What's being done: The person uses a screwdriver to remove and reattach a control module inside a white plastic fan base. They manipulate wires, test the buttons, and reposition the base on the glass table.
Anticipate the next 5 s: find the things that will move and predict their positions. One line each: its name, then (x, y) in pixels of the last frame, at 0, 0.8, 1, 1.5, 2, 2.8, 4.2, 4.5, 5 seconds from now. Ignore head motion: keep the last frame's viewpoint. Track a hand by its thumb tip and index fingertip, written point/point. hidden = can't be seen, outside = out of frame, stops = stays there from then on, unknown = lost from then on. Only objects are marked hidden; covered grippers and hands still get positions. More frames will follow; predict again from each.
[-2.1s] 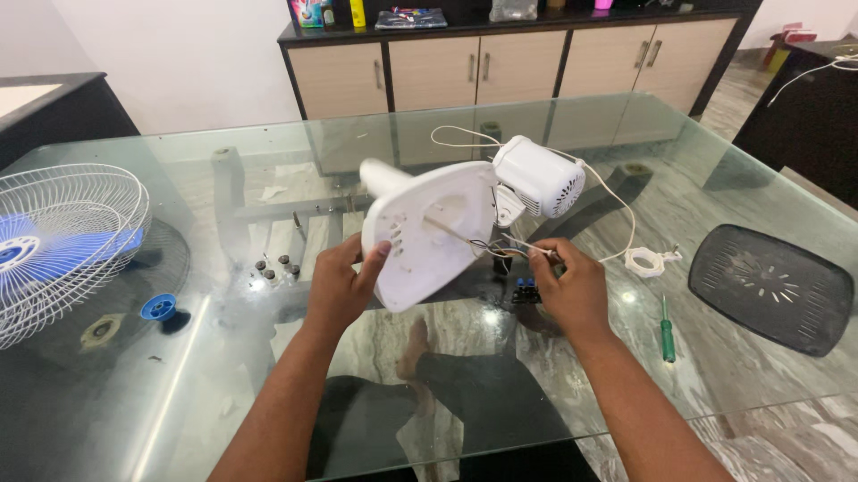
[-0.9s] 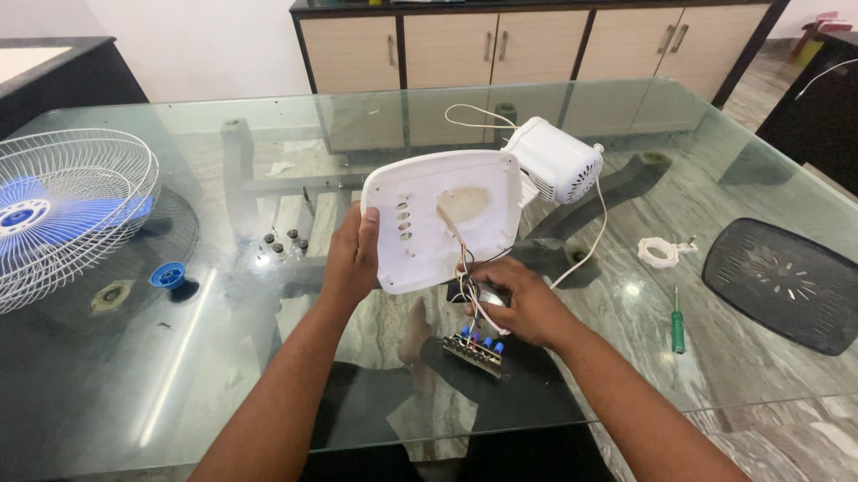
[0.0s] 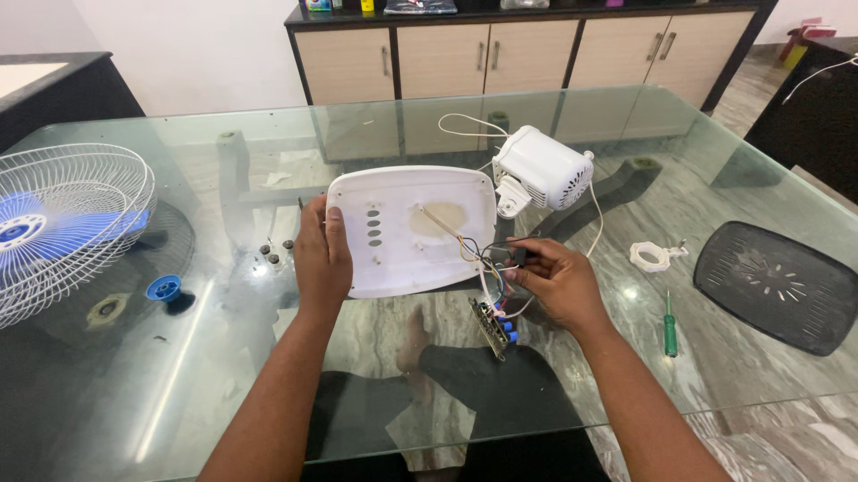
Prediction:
small black capacitor with wires: (509, 254) (475, 219) (441, 196) (413, 221) (435, 244) (439, 237) (421, 243) stops
switch module with blue buttons: (493, 328) (489, 320) (473, 281) (455, 301) (482, 305) (498, 309) (478, 317) stops
left hand: (333, 211)/(332, 202) (358, 220)/(325, 184) (364, 221)/(331, 184) (351, 207)/(323, 176) (204, 237)/(196, 236) (278, 227)/(268, 221) (297, 222)/(297, 215) (202, 239)/(196, 232) (271, 281)/(275, 275)
right hand: (509, 274)/(510, 245) (487, 219)/(477, 201) (452, 192)/(446, 182) (426, 219)/(427, 213) (444, 229)/(434, 223) (450, 224)/(440, 224) (428, 232)/(422, 232) (433, 230)/(428, 230) (427, 234)/(422, 227)

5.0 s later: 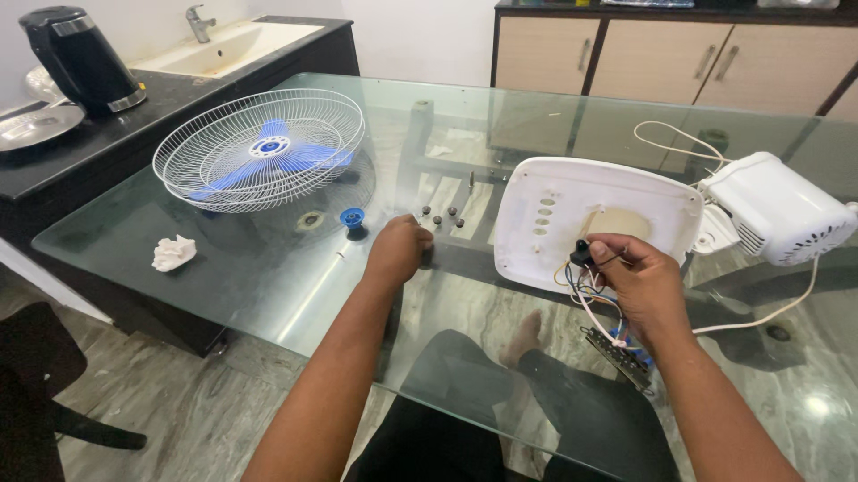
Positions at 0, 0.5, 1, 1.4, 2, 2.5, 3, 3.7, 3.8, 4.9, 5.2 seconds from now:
small black capacitor with wires: (582, 253) (568, 261) (570, 270) (572, 270) (572, 272) (570, 262) (575, 261) (589, 241) stops
switch module with blue buttons: (618, 356) (611, 352) (611, 361) (611, 357) (613, 365) (612, 364) (612, 364) (615, 355) (612, 354) (610, 342) (606, 337)
left hand: (425, 244)/(429, 240) (507, 224)/(517, 222) (567, 253)/(571, 234) (569, 247)/(567, 228) (567, 262)/(567, 259) (564, 259)/(572, 252) (568, 253)/(570, 229) (591, 277)/(577, 216) (594, 260)/(578, 205) (590, 180)/(589, 172) (588, 180)/(586, 171)
right hand: (592, 249)/(588, 240) (574, 261)/(572, 250) (582, 262)/(586, 248) (585, 259)/(588, 251) (582, 263)/(585, 256) (577, 267)/(582, 262) (580, 262)/(584, 254) (596, 237)/(602, 232) stops

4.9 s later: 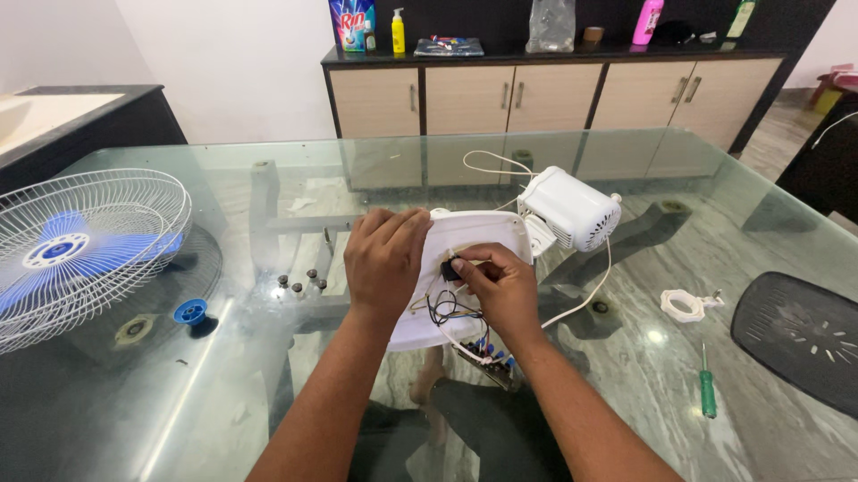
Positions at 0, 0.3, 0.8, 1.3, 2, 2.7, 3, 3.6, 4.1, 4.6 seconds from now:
small black capacitor with wires: (450, 269) (449, 269) (447, 273) (448, 277) (457, 269) (470, 269) (465, 267) stops
left hand: (427, 223)/(423, 216) (425, 223)/(421, 215) (424, 225)/(422, 216) (418, 227)/(420, 214) (418, 251)/(418, 219) (418, 270)/(430, 245) (414, 269)/(428, 246) (409, 265)/(425, 240) stops
right hand: (456, 264)/(459, 259) (455, 265)/(457, 260) (452, 268)/(452, 263) (454, 269)/(456, 263) (466, 262)/(466, 252) (477, 262)/(478, 259) (476, 261)/(476, 262) (475, 262)/(472, 254) (473, 265)/(473, 255) (473, 260)/(465, 264)

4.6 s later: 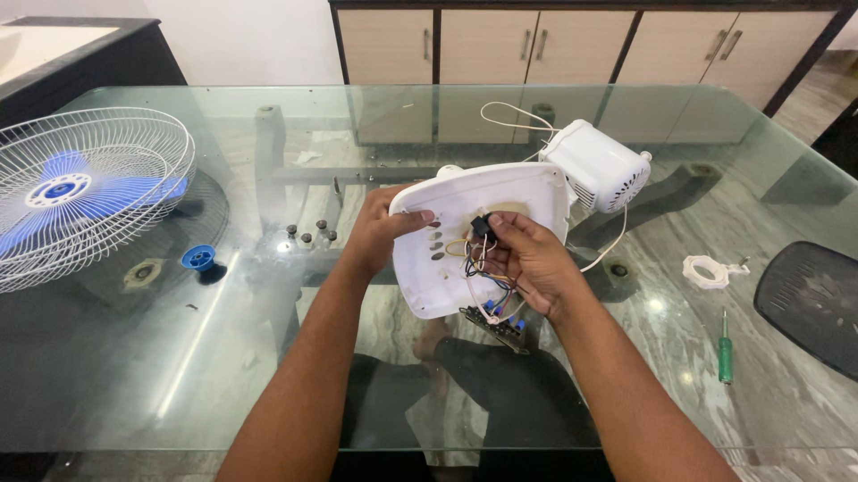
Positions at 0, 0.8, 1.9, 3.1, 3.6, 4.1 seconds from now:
green-handled screwdriver: (725, 348) (725, 348) (725, 348) (528, 259) stops
right hand: (496, 219)/(486, 222) (491, 218)/(494, 217) (705, 341)/(738, 336) (523, 263)/(527, 243) (525, 253)/(530, 240) (519, 251)/(528, 243)

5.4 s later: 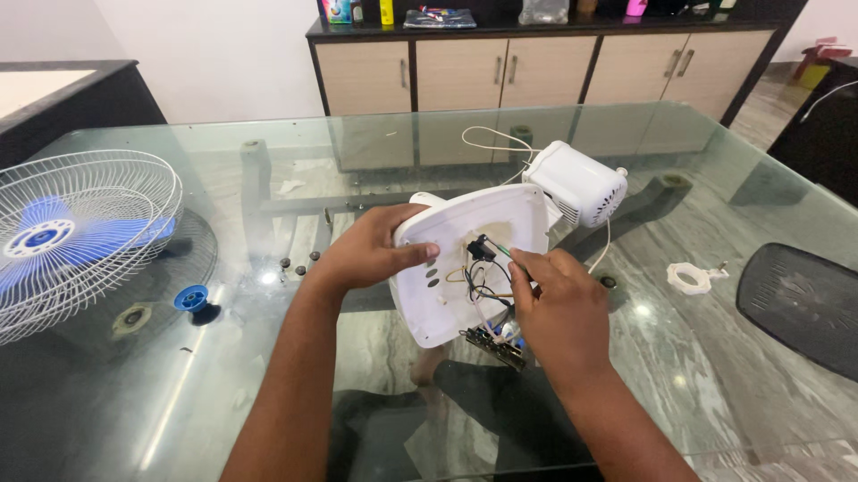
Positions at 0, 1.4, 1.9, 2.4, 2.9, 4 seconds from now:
small black capacitor with wires: (481, 249) (472, 237) stops
green-handled screwdriver: (513, 260) (501, 245) (507, 247) stops
left hand: (439, 255)/(442, 222) (458, 241)/(452, 192) stops
right hand: (509, 267)/(511, 251) (504, 257)/(511, 242) (503, 255)/(513, 238) (512, 244)/(520, 239) stops

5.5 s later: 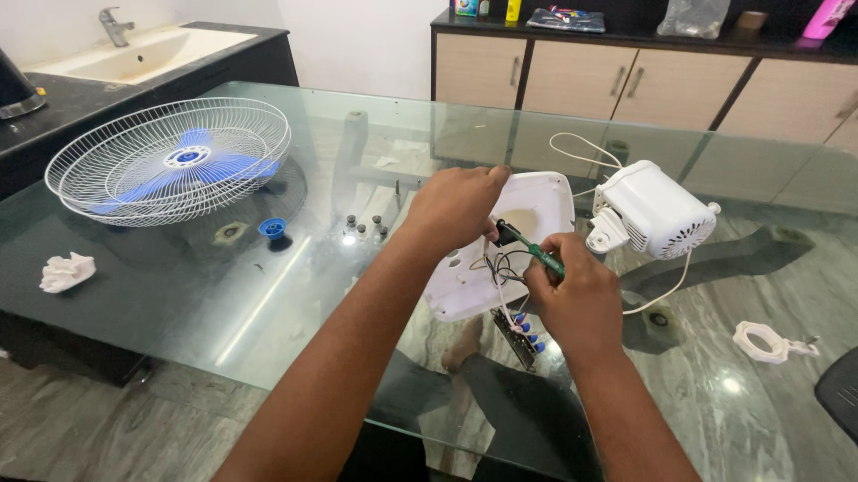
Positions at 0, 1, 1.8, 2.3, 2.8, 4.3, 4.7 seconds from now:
left hand: (492, 233)/(491, 188) (493, 231)/(493, 189) (499, 258)/(494, 192) stops

